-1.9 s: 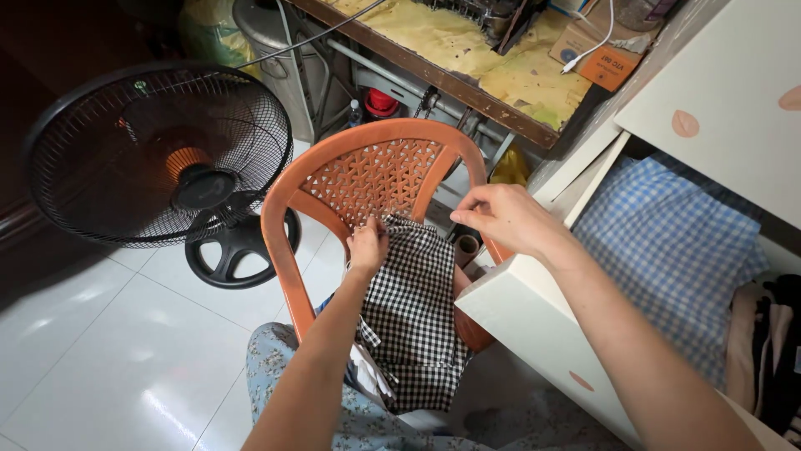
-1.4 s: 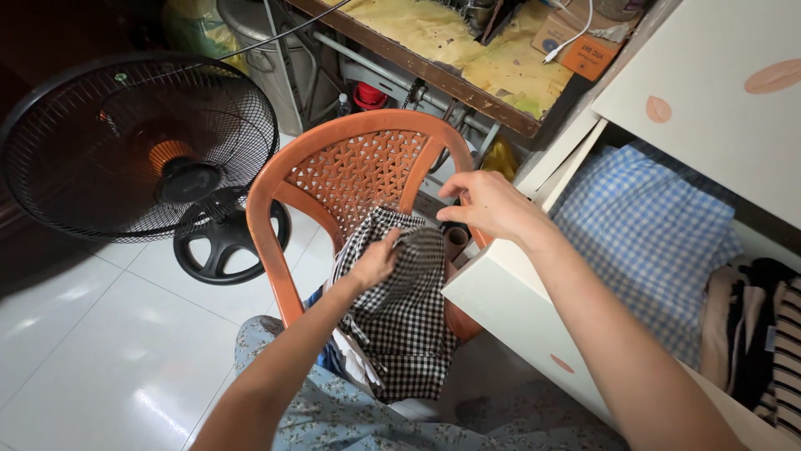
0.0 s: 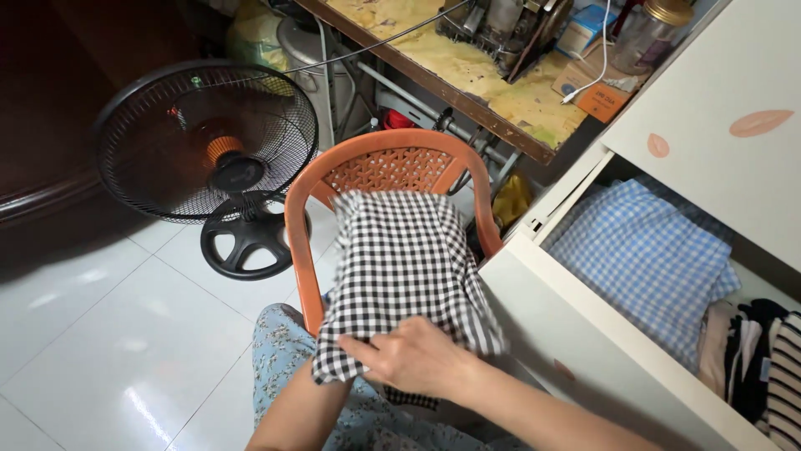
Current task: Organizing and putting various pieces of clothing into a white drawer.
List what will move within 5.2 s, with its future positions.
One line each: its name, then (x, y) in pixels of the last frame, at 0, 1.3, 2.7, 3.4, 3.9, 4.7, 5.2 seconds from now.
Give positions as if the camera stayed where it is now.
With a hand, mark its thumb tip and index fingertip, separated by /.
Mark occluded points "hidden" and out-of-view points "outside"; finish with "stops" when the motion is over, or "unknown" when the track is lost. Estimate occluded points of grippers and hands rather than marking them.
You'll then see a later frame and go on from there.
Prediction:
black-and-white gingham top: (403, 282) (590, 335) (620, 294) (622, 302) (611, 292) (644, 266) (644, 266)
left hand: (403, 265)/(409, 261) (581, 233)/(566, 207) (572, 283)/(629, 213) (590, 284)/(639, 218) (562, 278)/(609, 209) (441, 193)/(443, 188) (384, 249)/(379, 240)
right hand: (364, 370)/(347, 337) (712, 329)/(686, 320) (633, 331)/(673, 266) (642, 329)/(692, 271) (647, 326)/(691, 275) (586, 242)/(584, 232) (499, 208)/(501, 220)

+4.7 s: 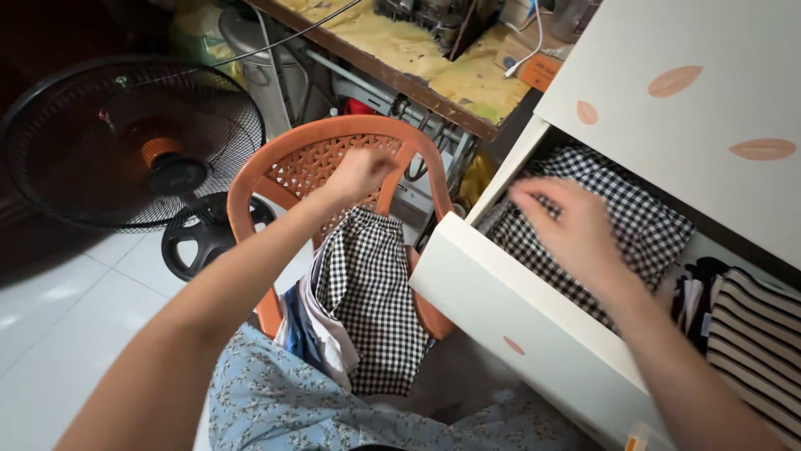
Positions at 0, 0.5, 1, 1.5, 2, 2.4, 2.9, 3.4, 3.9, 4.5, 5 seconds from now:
black-and-white gingham shorts: (373, 301) (373, 301) (381, 291) (378, 290) (382, 299) (388, 289) (416, 206) (424, 174) (426, 133) (704, 332) (601, 322)
left hand: (391, 167)/(394, 163) (352, 233)/(347, 224) (366, 219)/(351, 203) (373, 220)/(351, 205) (375, 233)/(363, 206) (393, 216)/(386, 211) (407, 187)/(419, 167) (338, 174)/(346, 152) (287, 65)/(303, 42) (561, 243)/(595, 249) (526, 251)/(536, 244)
right hand: (518, 199)/(518, 190) (439, 175)/(446, 188) (438, 174)/(442, 187) (433, 171)/(436, 186) (428, 168)/(441, 136) (433, 173)/(442, 135) (427, 191)/(445, 131) (522, 128)/(525, 115) (612, 76)/(599, 79) outside (655, 217)/(652, 226)

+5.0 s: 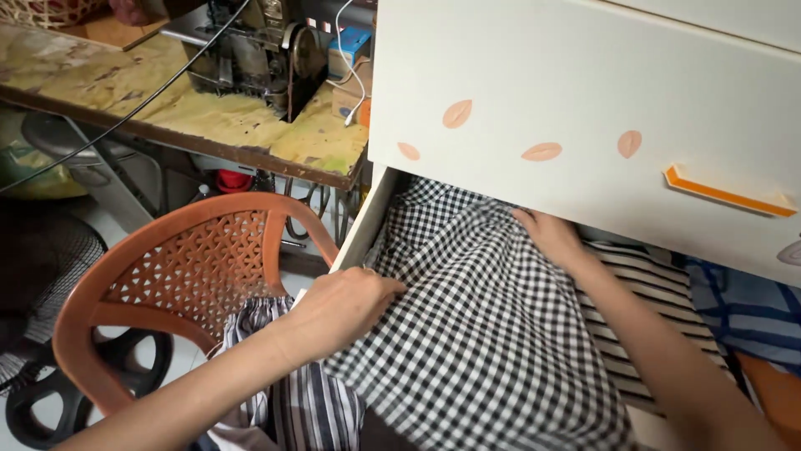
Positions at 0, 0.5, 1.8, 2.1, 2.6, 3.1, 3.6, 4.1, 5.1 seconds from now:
black-and-white gingham shorts: (488, 332) (458, 269) (459, 282) (456, 289) (456, 277) (459, 258) (455, 247) (467, 250) (460, 258)
left hand: (387, 297)/(398, 284) (377, 282)/(382, 267) (462, 241)/(433, 173) (435, 254)/(432, 181) (409, 272)/(424, 202) (382, 292)/(387, 283) (385, 284)/(389, 274) (412, 222)/(426, 185) (400, 245)/(402, 243)
right hand: (513, 211)/(516, 218) (489, 170)/(496, 153) (454, 235)/(477, 185) (445, 237)/(468, 191) (447, 244)/(468, 188) (459, 332)/(453, 257) (468, 325)/(459, 259) (419, 237)/(416, 212) (480, 291)/(472, 235)

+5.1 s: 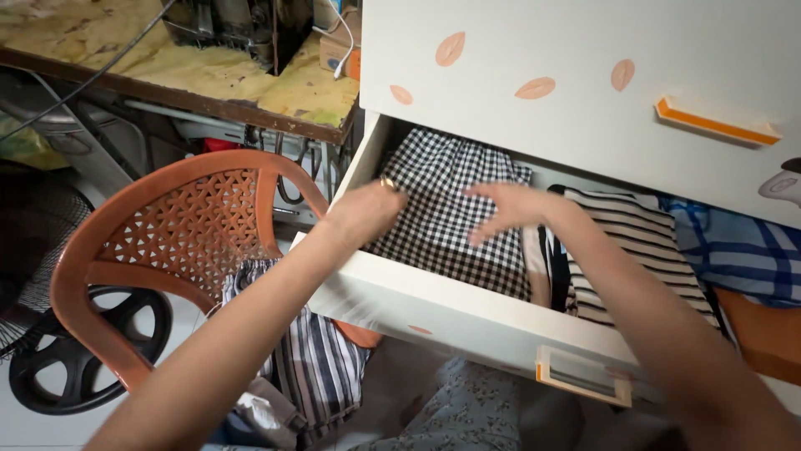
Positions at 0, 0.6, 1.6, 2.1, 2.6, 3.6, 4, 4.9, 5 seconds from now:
black-and-white gingham shorts: (453, 213) (454, 208) (455, 210) (450, 211) (450, 209) (441, 188) stops
left hand: (391, 202)/(393, 200) (373, 269)/(375, 242) (372, 255)/(377, 245) (377, 272)/(377, 254) (377, 267)/(375, 254) (414, 193)/(416, 182) (244, 203)/(248, 193) (255, 274)/(224, 279) (252, 276)/(226, 276)
right hand: (475, 245)/(465, 190) (507, 278)/(488, 233) (465, 295)/(463, 276) (460, 316)/(445, 303) (458, 292)/(459, 286) (457, 257)/(453, 244) (432, 220)/(430, 209) (266, 185)/(278, 185) (267, 187)/(281, 188)

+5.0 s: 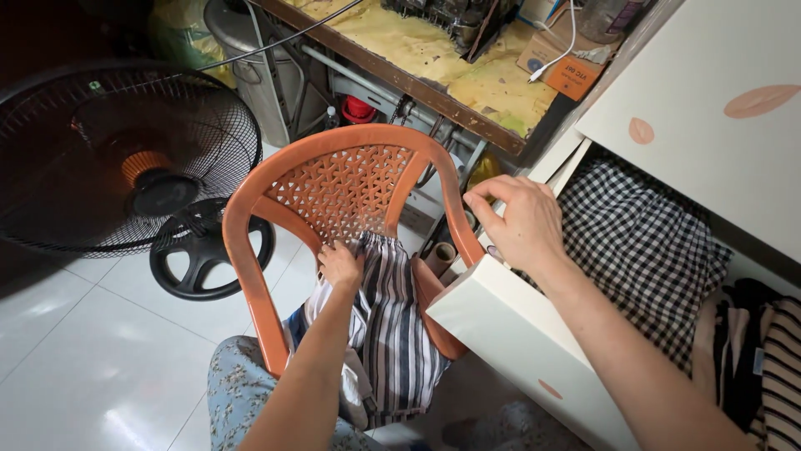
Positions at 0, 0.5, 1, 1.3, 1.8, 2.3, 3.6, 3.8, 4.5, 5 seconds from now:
gray-and-white striped shorts: (393, 328) (396, 309) (411, 283) (403, 282) (406, 307) (387, 282) outside (712, 398) (640, 345) (613, 287)
left hand: (362, 257)/(338, 247) (379, 252)/(382, 242) (394, 253)/(411, 241) (377, 231)/(406, 240) (392, 237)/(413, 237) (366, 241)/(363, 212) (706, 416)/(645, 416) (599, 371)/(564, 372) (526, 286)/(521, 282) (532, 265)/(541, 250)
right hand: (469, 199)/(477, 202) (458, 208)/(468, 206) (447, 247)/(441, 217) (450, 234)/(440, 223) (408, 254)/(417, 238) (411, 181)/(416, 173) outside outside (698, 211)/(711, 186) (665, 174)/(684, 149)

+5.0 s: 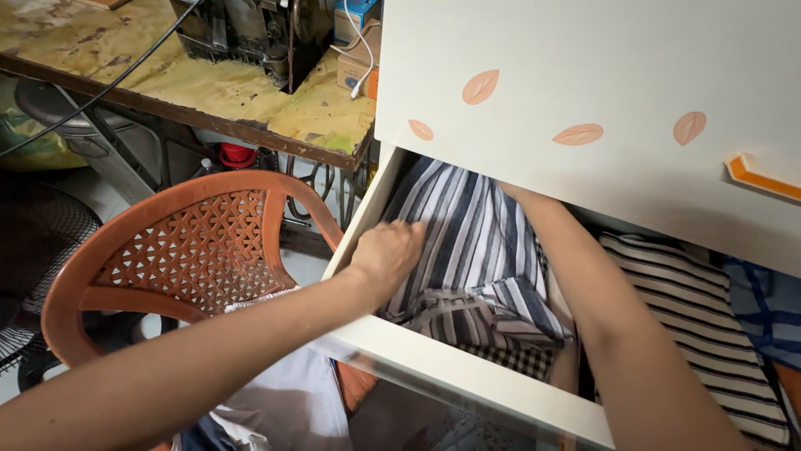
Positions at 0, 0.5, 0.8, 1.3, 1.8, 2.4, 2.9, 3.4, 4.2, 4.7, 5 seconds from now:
gray-and-white striped shorts: (469, 257) (472, 249) (469, 256) (473, 262) (449, 251) stops
white shorts: (288, 398) (288, 398) (288, 398) (288, 398) (288, 398) (296, 368) (301, 365) (293, 366) (233, 294) (340, 220) (446, 391)
left hand: (395, 259)/(401, 242) (395, 268)/(405, 262) (388, 283)/(403, 248) (397, 277)/(407, 255) (376, 196)/(378, 180) (239, 298)/(242, 292) (262, 311)/(242, 302) (263, 317)/(261, 305) (184, 293)/(181, 257) (69, 197)/(119, 183) (337, 344)/(341, 326)
right hand: (484, 141)/(494, 115) (508, 257)/(498, 250) (536, 348)/(533, 360) (524, 370)/(507, 362) (377, 215)/(384, 211) (272, 251)/(293, 256) (262, 246)/(282, 255) (247, 265)/(264, 247) (274, 205)/(267, 184) (585, 4)/outside (557, 243)/(543, 233)

